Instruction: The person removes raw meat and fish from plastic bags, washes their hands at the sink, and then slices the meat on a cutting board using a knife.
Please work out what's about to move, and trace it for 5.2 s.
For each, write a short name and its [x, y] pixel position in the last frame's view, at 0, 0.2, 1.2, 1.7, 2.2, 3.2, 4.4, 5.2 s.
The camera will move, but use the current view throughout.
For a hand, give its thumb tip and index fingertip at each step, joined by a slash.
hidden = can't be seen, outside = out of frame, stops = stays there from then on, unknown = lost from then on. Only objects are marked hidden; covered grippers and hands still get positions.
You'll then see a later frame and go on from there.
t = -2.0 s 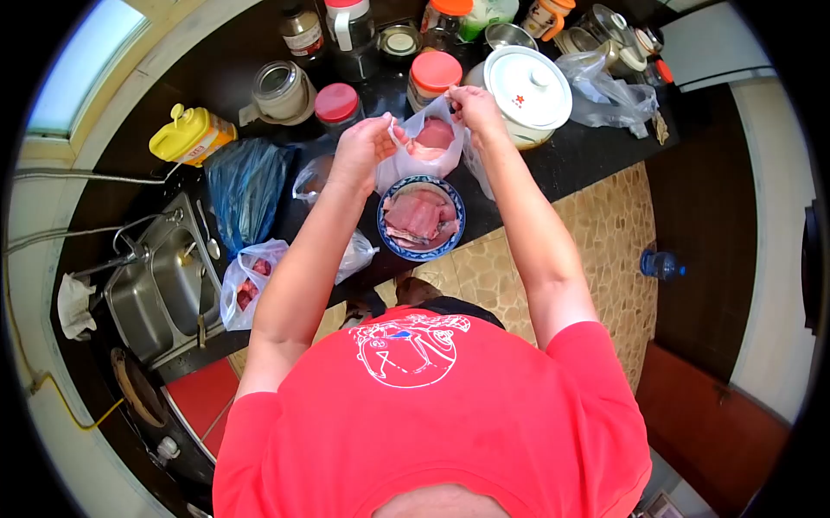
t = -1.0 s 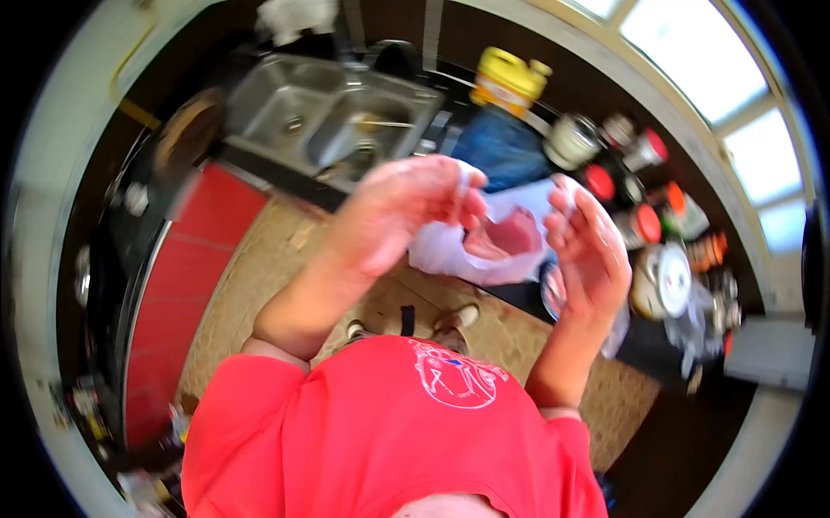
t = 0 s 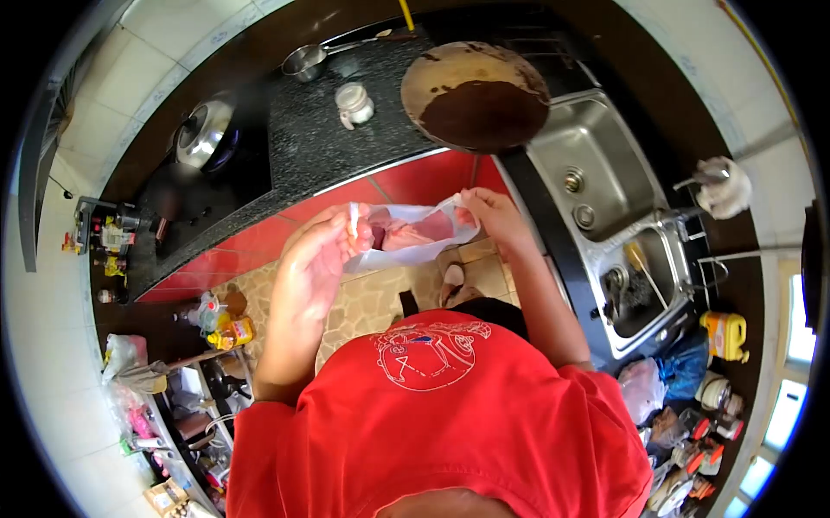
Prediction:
white plastic bag of raw meat: [409, 233] [330, 135] [315, 32] [356, 76] [362, 95] [367, 100] [369, 90] [354, 76]
slab of raw pork with skin: [418, 231] [335, 130] [318, 35] [363, 84] [374, 109] [381, 124] [352, 64] [399, 96]
left hand: [328, 216]/[364, 209] [239, 141]/[284, 137] [287, 23]/[310, 42] [338, 44]/[340, 52] [373, 102]/[373, 98] [372, 139]/[379, 117] [347, 41]/[362, 46] [381, 69]/[410, 78]
right hand: [465, 191]/[457, 204] [413, 118]/[412, 121] [375, 61]/[373, 61] [386, 117]/[394, 113] [392, 131]/[395, 116] [383, 147]/[402, 130] [386, 103]/[399, 96] [422, 101]/[419, 100]

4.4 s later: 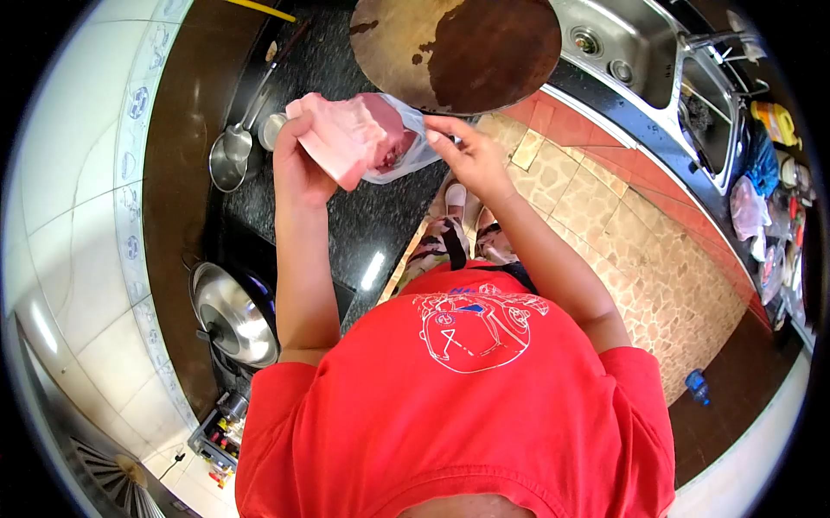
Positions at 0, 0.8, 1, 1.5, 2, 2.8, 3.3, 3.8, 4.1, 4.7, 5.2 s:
white plastic bag of raw meat: [396, 142] [372, 134] stops
slab of raw pork with skin: [345, 135] [492, 142] [511, 140] [500, 147] [512, 150] [549, 160] [576, 150] [565, 144] [537, 144] [478, 127] [515, 153]
left hand: [303, 115]/[322, 97] [457, 131]/[487, 105] [490, 135]/[504, 104] [458, 122]/[504, 110] [514, 128]/[536, 103] [551, 113]/[559, 129] [544, 190]/[537, 102] [529, 197]/[536, 61] [507, 195]/[520, 115] [479, 149]/[499, 97] [506, 126]/[520, 125]
right hand: [431, 139]/[431, 114] [521, 124]/[497, 115] [545, 125]/[521, 110] [521, 155]/[535, 125] [572, 165]/[554, 104] [613, 164]/[573, 131] [635, 172]/[591, 132] [618, 169]/[592, 114] [576, 154]/[557, 124] [555, 160]/[553, 120] [549, 160]/[545, 138]

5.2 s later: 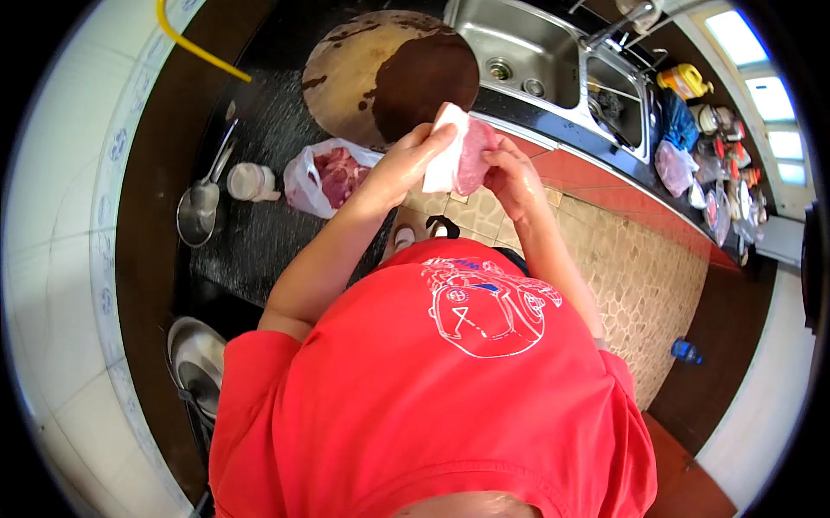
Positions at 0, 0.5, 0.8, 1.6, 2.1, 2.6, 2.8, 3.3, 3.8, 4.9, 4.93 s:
slab of raw pork with skin: [458, 152] [508, 150] [602, 170] [731, 230] [750, 212] [741, 181] [747, 189] [750, 212] [746, 207] [755, 208] [755, 207]
clear plastic bag: hidden hidden [748, 226] [748, 226] [748, 226] [748, 226] [748, 226] [748, 226] [748, 226] [753, 248] [753, 251]
left hand: [449, 129]/[457, 132] [502, 128]/[519, 132] [599, 157]/[597, 154] [737, 226]/[734, 223] [754, 207]/[751, 208] [745, 176]/[742, 170] [753, 186]/[749, 178] [756, 212]/[753, 207] [755, 211]/[747, 195] [761, 206]/[758, 200] [761, 205]/[759, 199]
right hand: [485, 151]/[478, 137] [522, 155]/[521, 140] [621, 182]/[620, 162] [715, 288]/[713, 284] [740, 272]/[739, 271] [737, 247]/[736, 245] [743, 236]/[742, 234] [750, 220]/[748, 217] [758, 227]/[757, 224] [751, 258]/[755, 253] [752, 261]/[757, 260]

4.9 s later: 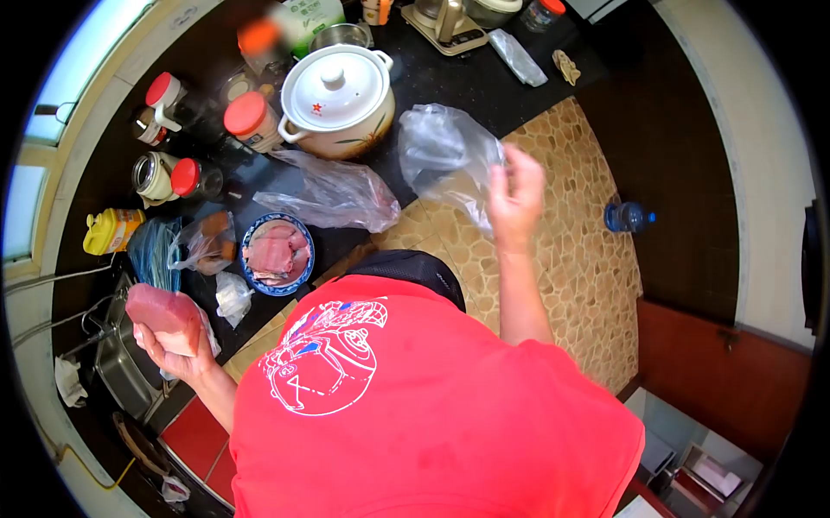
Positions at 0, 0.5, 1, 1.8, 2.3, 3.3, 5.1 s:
slab of raw pork with skin: [165, 317] [204, 264] [269, 278] [284, 286] [247, 250] [256, 234] [428, 143]
clear plastic bag: [447, 157] [442, 173] [408, 223] [232, 280] [225, 297] [243, 304] [426, 168]
left hand: [143, 329]/[138, 316] [176, 267]/[181, 241] [244, 285]/[255, 238] [260, 298]/[274, 268] [246, 262]/[249, 246] [239, 235]/[246, 227] [427, 129]/[424, 125]
right hand: [472, 185]/[493, 150] [481, 210]/[481, 199] [465, 248]/[462, 230] [280, 321]/[280, 304] [239, 354]/[238, 345] [290, 388]/[286, 379] [417, 199]/[411, 194]

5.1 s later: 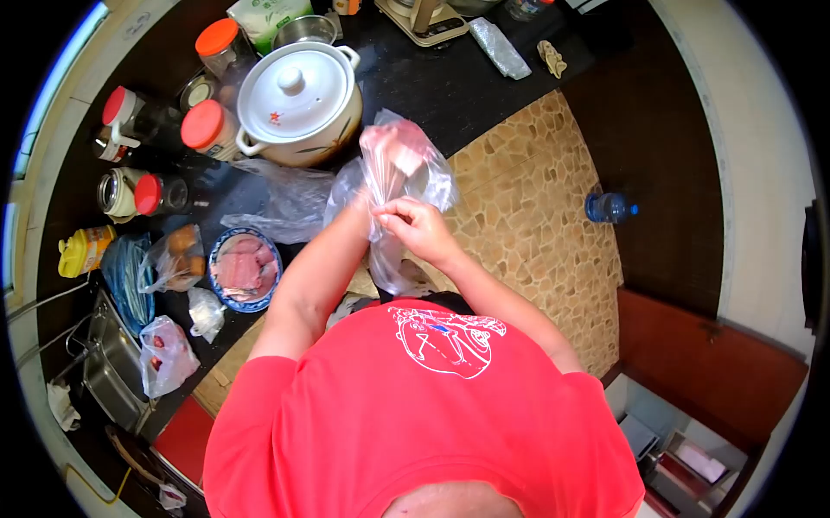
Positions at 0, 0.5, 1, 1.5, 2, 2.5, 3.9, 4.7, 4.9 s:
clear plastic bag: [394, 181] [388, 164] [386, 175] hidden hidden hidden hidden [389, 178] [389, 178]
left hand: [397, 134]/[393, 129] [389, 210]/[391, 195] [261, 397]/[251, 381] [217, 481]/[212, 473] [205, 503]/[205, 498] [169, 499]/[169, 494] [148, 484]/[147, 483] [145, 455]/[145, 455] [163, 456]/[163, 452]
right hand: [384, 219]/[377, 213] [397, 179]/[393, 173] [339, 236]/[341, 214] outside/[147, 515] unknown

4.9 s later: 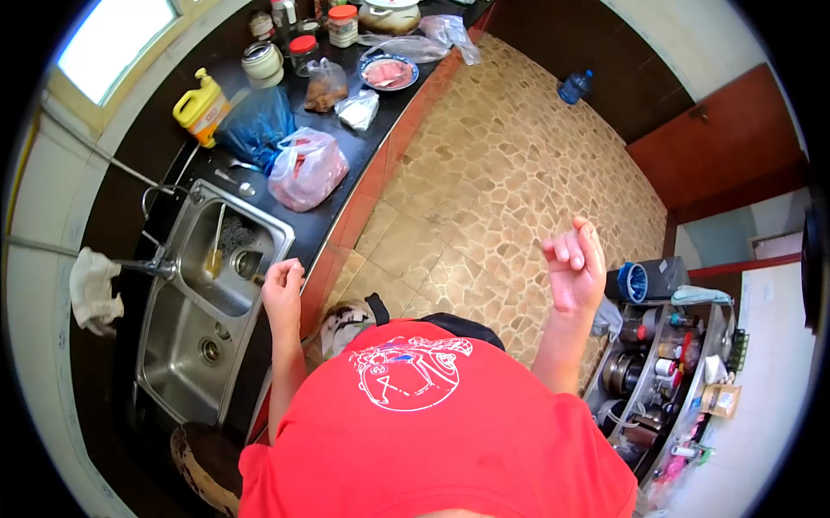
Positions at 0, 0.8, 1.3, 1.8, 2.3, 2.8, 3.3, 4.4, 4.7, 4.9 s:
piece of raw fish with skin: [384, 73] [384, 73] [390, 71] [389, 69] [388, 73] [380, 51] [387, 68] [372, 64] [381, 74] [392, 73]
left hand: [296, 267]/[296, 263] [384, 71]/[383, 75] [391, 67]/[390, 67] [392, 68]/[393, 60] [388, 71]/[392, 56] [386, 40]/[388, 44] [391, 55]/[388, 58] [367, 48]/[371, 53] [384, 62]/[383, 64] [395, 63]/[395, 60]
right hand: [588, 231]/[578, 221] [582, 76]/[574, 70] [566, 15]/[559, 11] [562, 23]/[556, 20] [551, 20]/[545, 18] [547, 21]/[541, 18] [539, 18]/[534, 16] [532, 19]/[526, 19] stops

